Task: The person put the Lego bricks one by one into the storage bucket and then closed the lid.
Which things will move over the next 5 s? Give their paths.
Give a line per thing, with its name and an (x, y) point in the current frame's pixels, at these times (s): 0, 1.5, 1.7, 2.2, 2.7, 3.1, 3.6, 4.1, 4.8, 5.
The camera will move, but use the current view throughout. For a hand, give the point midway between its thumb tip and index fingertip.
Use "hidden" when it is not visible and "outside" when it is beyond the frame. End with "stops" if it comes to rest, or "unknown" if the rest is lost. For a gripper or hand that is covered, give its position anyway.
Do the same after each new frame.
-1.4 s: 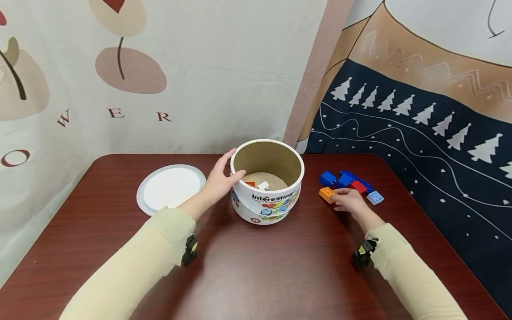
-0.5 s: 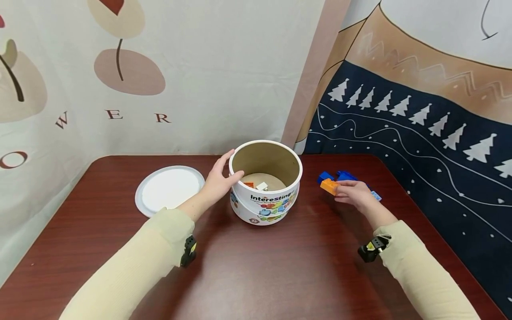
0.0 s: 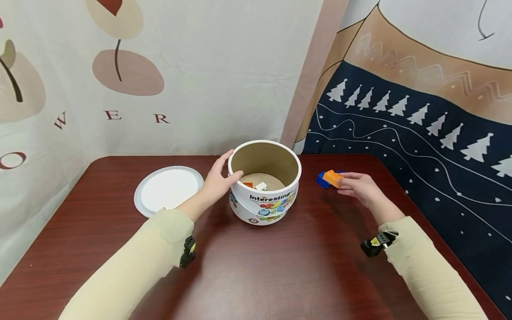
orange Lego brick: (333, 179) (315, 148) (306, 147) (290, 152) (284, 153) (268, 182) stops
right hand: (332, 178) (314, 146) (306, 146) (290, 149) (286, 148) (304, 144) (343, 159) (367, 178) (366, 197) (365, 198)

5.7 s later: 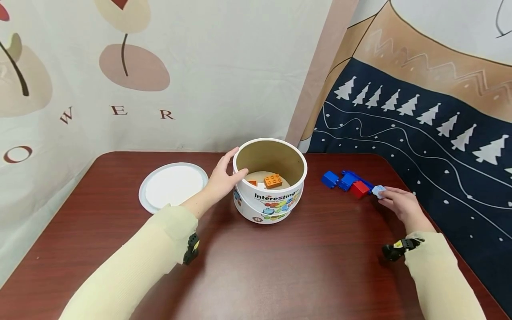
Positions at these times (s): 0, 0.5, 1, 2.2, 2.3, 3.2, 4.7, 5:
light blue Lego brick: (378, 191) (370, 179) (357, 169) (304, 151) (300, 152) (271, 187) stops
right hand: (373, 191) (365, 177) (353, 166) (299, 148) (295, 149) (286, 149) (360, 185) (357, 189)

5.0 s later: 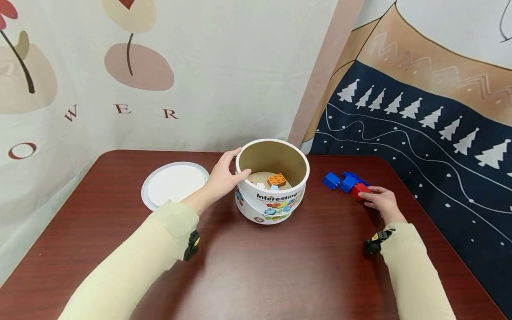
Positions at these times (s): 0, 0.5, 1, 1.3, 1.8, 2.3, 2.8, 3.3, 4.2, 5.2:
red Lego brick: (360, 191) (362, 191) (367, 183) (363, 176) (350, 163) (331, 156) (312, 156) (295, 160) hidden hidden
right hand: (358, 190) (362, 189) (362, 179) (358, 173) (346, 160) (329, 151) (309, 151) (293, 156) (307, 152) (350, 175)

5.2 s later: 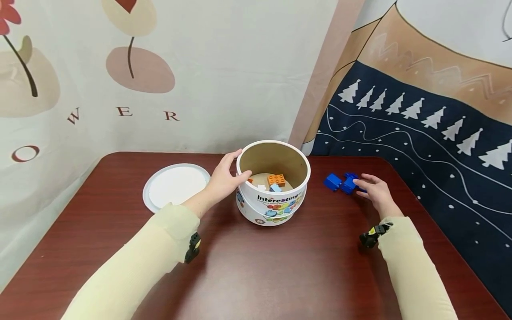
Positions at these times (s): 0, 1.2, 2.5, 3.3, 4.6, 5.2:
blue square Lego brick: (349, 186) (350, 186) (351, 165) (319, 156) hidden hidden
right hand: (352, 176) (348, 182) (347, 158) (316, 149) (322, 153) (332, 172)

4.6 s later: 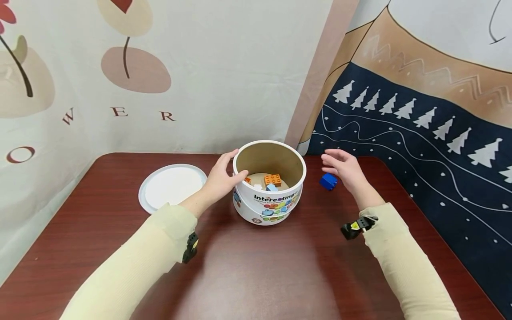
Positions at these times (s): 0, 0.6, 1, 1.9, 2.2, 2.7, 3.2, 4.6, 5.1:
blue square Lego brick: (329, 181) (329, 181) (325, 181) (329, 175) (330, 172) (328, 164) (314, 157) hidden hidden
right hand: (318, 153) (328, 171) (322, 180) (327, 171) (328, 167) (326, 159) (313, 151) (303, 148) (359, 161)

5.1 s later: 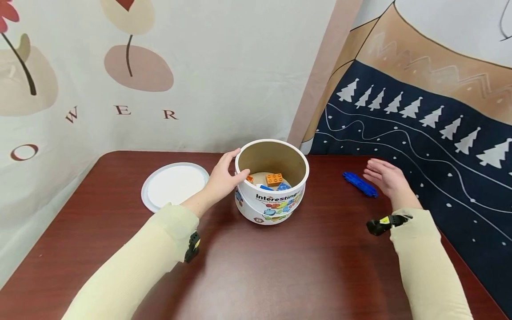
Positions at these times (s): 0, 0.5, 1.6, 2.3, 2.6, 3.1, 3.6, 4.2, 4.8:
long flat blue Lego piece: (360, 185) (360, 185) (358, 182) (356, 180) (352, 172) (347, 164) (338, 154) (318, 148) (292, 156)
right hand: (363, 160) (378, 180) (362, 191) (359, 185) (358, 178) (352, 168) (343, 158) (325, 150) (300, 156)

